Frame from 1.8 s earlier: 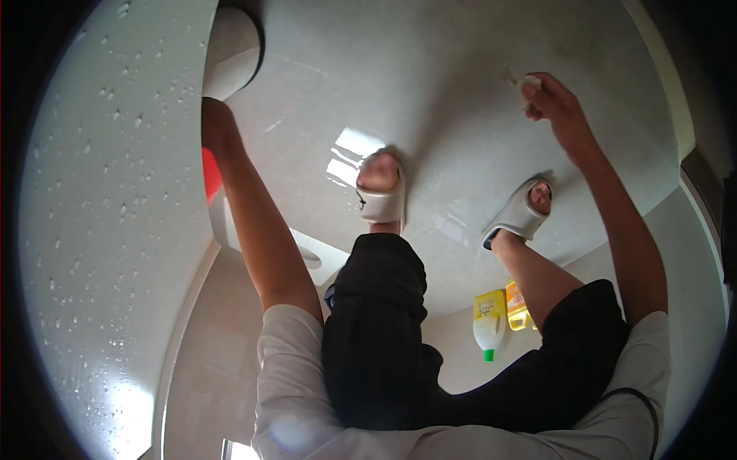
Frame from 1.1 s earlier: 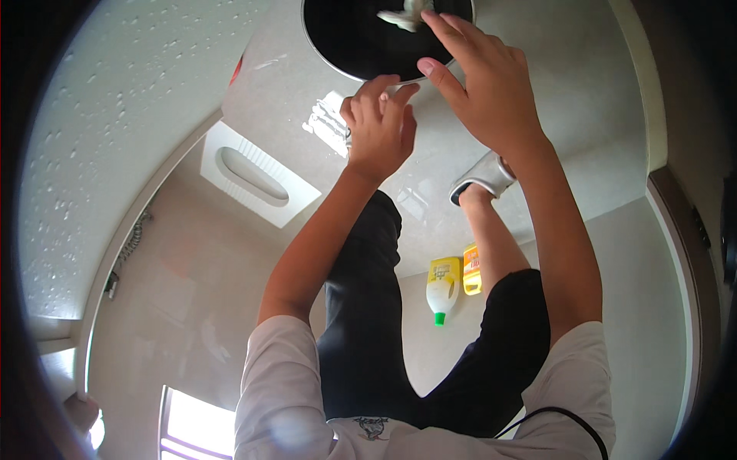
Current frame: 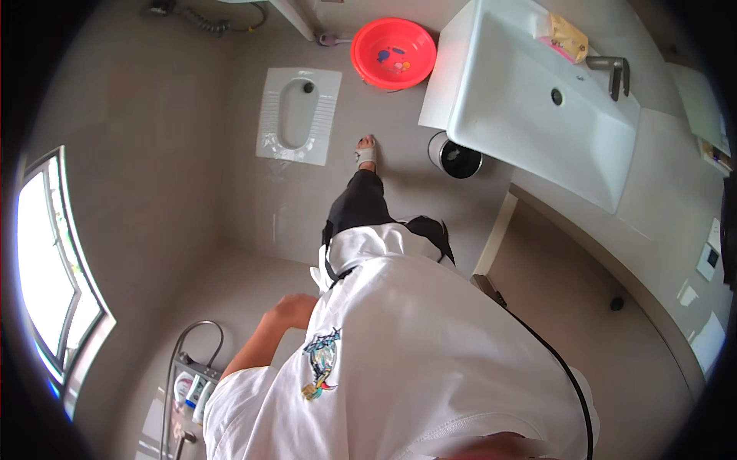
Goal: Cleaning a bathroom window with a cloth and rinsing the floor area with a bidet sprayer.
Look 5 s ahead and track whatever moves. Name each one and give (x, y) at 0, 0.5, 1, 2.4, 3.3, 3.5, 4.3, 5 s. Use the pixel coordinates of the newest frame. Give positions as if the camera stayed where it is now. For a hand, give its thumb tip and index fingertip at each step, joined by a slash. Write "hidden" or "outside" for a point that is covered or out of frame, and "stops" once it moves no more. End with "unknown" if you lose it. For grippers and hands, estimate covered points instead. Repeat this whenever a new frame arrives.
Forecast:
chrome bidet sprayer with coiled hose: (159, 7) (159, 7) hidden (152, 12) (130, 127) (136, 148) (147, 139) (141, 160)
left hand: (322, 321)/(317, 310) (315, 289)/(318, 278) (322, 236)/(322, 225) (211, 92)/(217, 90) (167, 108)/(172, 110) (148, 124)/(167, 122) (153, 109)/(165, 109) (157, 127)/(168, 135)
right hand: (480, 310)/(485, 302) (508, 329)/(513, 322) (522, 210)/(520, 207) (160, 19)/(172, 6) (142, 109)/(154, 107) (147, 124)/(160, 126) (166, 115)/(170, 121) (165, 136)/(172, 143)

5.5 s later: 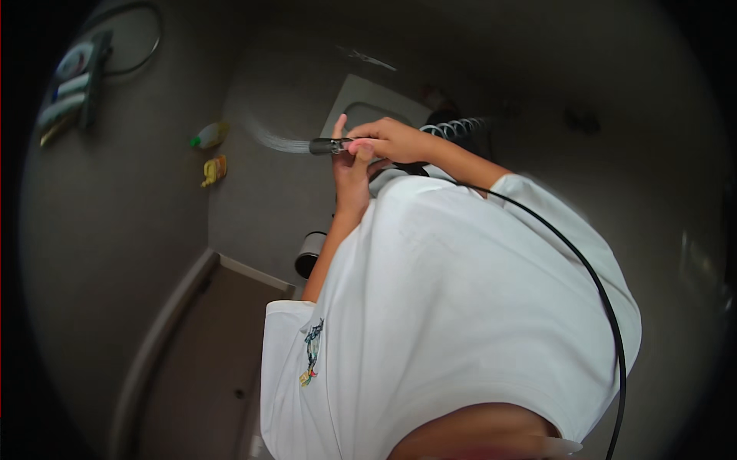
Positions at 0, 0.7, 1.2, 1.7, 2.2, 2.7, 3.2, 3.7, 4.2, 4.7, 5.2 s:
chrome bidet sprayer with coiled hose: (327, 146) (340, 201) (360, 190) (364, 203) (371, 217) (367, 226) (360, 165) (405, 105) (387, 117) (365, 193) (380, 192)
left hand: (367, 142)/(342, 120) (367, 187)/(364, 182) (393, 176)/(365, 172) (400, 193)/(364, 186) (410, 203)/(371, 196) (396, 208)/(366, 205) (406, 159)/(377, 143) (450, 124)/(426, 96) (430, 130)/(405, 105) (394, 178)/(364, 178) (402, 174)/(383, 172)
right hand: (353, 151)/(349, 152) (365, 187)/(359, 186) (379, 186)/(369, 181) (385, 201)/(367, 191) (394, 212)/(372, 206) (385, 215)/(366, 214) (387, 161)/(372, 155) (428, 121)/(419, 109) (409, 130)/(401, 118) (385, 178)/(369, 178) (395, 176)/(386, 178)

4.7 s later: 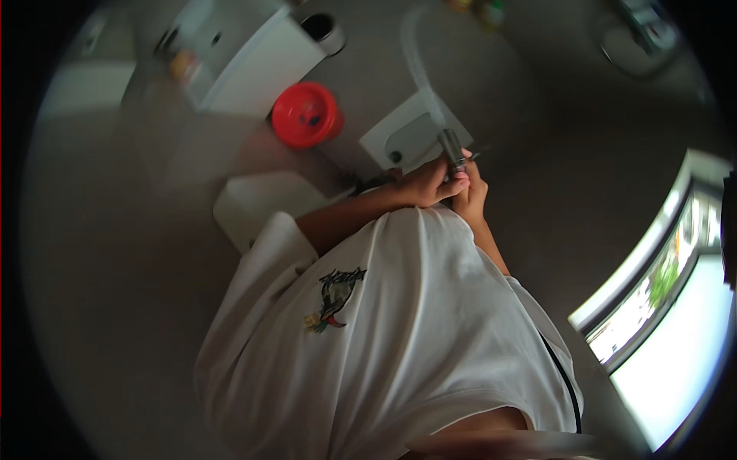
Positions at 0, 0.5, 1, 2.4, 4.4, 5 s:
chrome bidet sprayer with coiled hose: (453, 149) (438, 161) (479, 194) (441, 147) (430, 114) (448, 104)
left hand: (466, 185)/(468, 156) (456, 190)/(456, 171) (465, 220)/(468, 216) (442, 162)/(447, 168) (438, 147)/(443, 126) (452, 143)/(459, 112)
right hand: (459, 173)/(459, 158) (450, 181)/(446, 170) (466, 210)/(475, 202) (439, 162)/(439, 163) (432, 139)/(435, 127) (445, 125)/(453, 119)

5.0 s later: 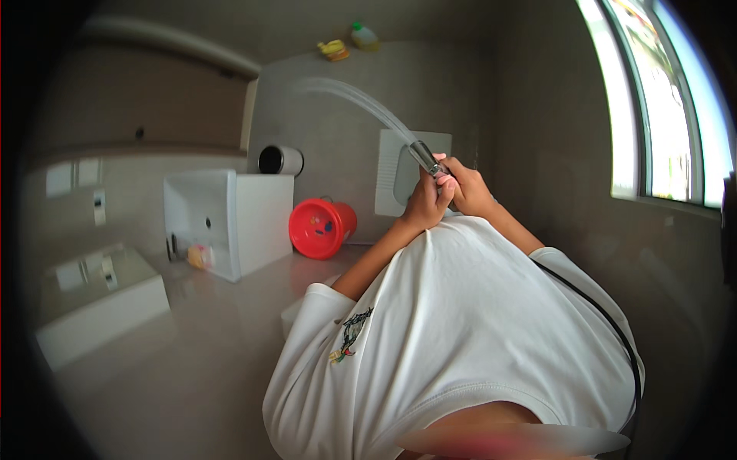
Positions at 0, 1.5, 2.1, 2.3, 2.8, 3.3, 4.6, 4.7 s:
chrome bidet sprayer with coiled hose: (426, 159) (423, 174) (406, 189) (405, 193) (399, 218) (399, 214) (410, 211) (412, 209)
left hand: (453, 186)/(439, 157) (455, 197)/(436, 170) (442, 202)/(426, 182) (439, 205)/(423, 188) (437, 225)/(415, 203) (434, 222)/(418, 217) (448, 223)/(427, 204) (452, 223)/(429, 201)
right hand: (438, 178)/(439, 166) (439, 193)/(432, 174) (425, 200)/(415, 186) (423, 203)/(412, 193) (416, 231)/(403, 217) (418, 225)/(405, 214) (439, 242)/(406, 214) (434, 240)/(403, 213)

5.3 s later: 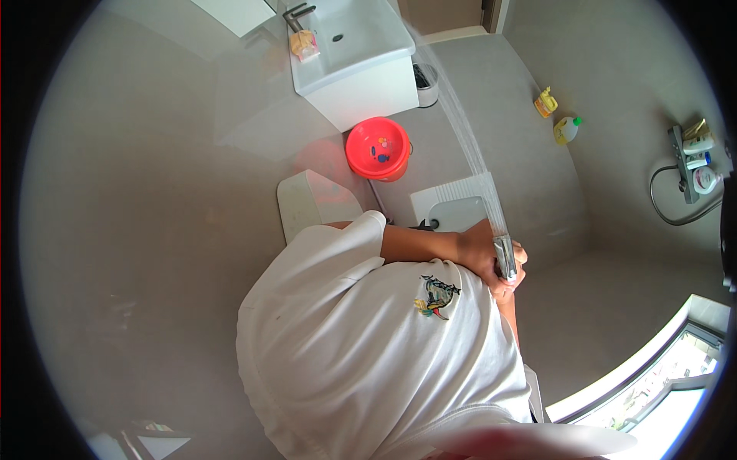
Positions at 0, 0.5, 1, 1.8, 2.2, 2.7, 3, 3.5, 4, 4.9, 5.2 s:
chrome bidet sprayer with coiled hose: (504, 258) (505, 250) (502, 245) (500, 240) (501, 248) (499, 239) (496, 236) (495, 237) (504, 245) (491, 236) (500, 240)
left hand: (503, 291)/(509, 267) (504, 282)/(508, 258) (499, 282)/(513, 256) (502, 276)/(513, 246) (504, 280)/(509, 263) (508, 275)/(507, 257) (508, 270)/(502, 252) (506, 269)/(501, 251) (508, 279)/(505, 265) (507, 270)/(502, 251) (508, 275)/(505, 255)
right hand: (488, 287)/(492, 247) (490, 283)/(494, 240) (480, 269)/(497, 229) (487, 250)/(491, 224) (493, 256)/(496, 238) (497, 254)/(494, 242) (499, 252)/(490, 238) (500, 253)/(489, 240) (507, 261)/(498, 247) (499, 252)/(485, 240) (500, 256)/(492, 244)

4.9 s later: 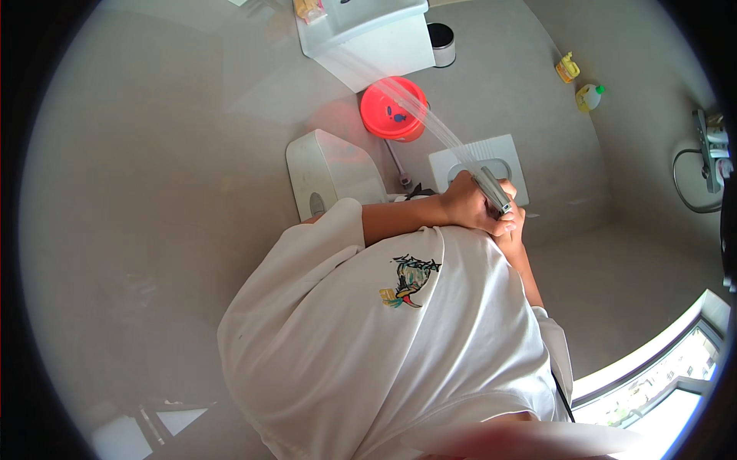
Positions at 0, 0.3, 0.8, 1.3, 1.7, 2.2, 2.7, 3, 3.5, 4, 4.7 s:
chrome bidet sprayer with coiled hose: (493, 191) (503, 196) (506, 203) (501, 202) (503, 200) (501, 200) (499, 186) (501, 187) (504, 194) (495, 184) (548, 195)
left hand: (509, 228)/(504, 207) (510, 233)/(508, 211) (509, 236)/(504, 214) (509, 236)/(494, 215) (506, 235)/(502, 216) (503, 237)/(507, 207) (509, 226)/(502, 213) (512, 227)/(506, 215) (517, 229)/(507, 218) (517, 205)/(500, 214) (556, 228)/(544, 215)
right hand: (500, 208)/(488, 196) (503, 213)/(496, 200) (498, 217)/(499, 205) (493, 209)/(493, 195) (494, 208)/(493, 193) (494, 206)/(492, 191) (507, 208)/(495, 190) (513, 213)/(500, 192) (513, 216)/(505, 232) (520, 199)/(502, 206) (547, 216)/(540, 205)

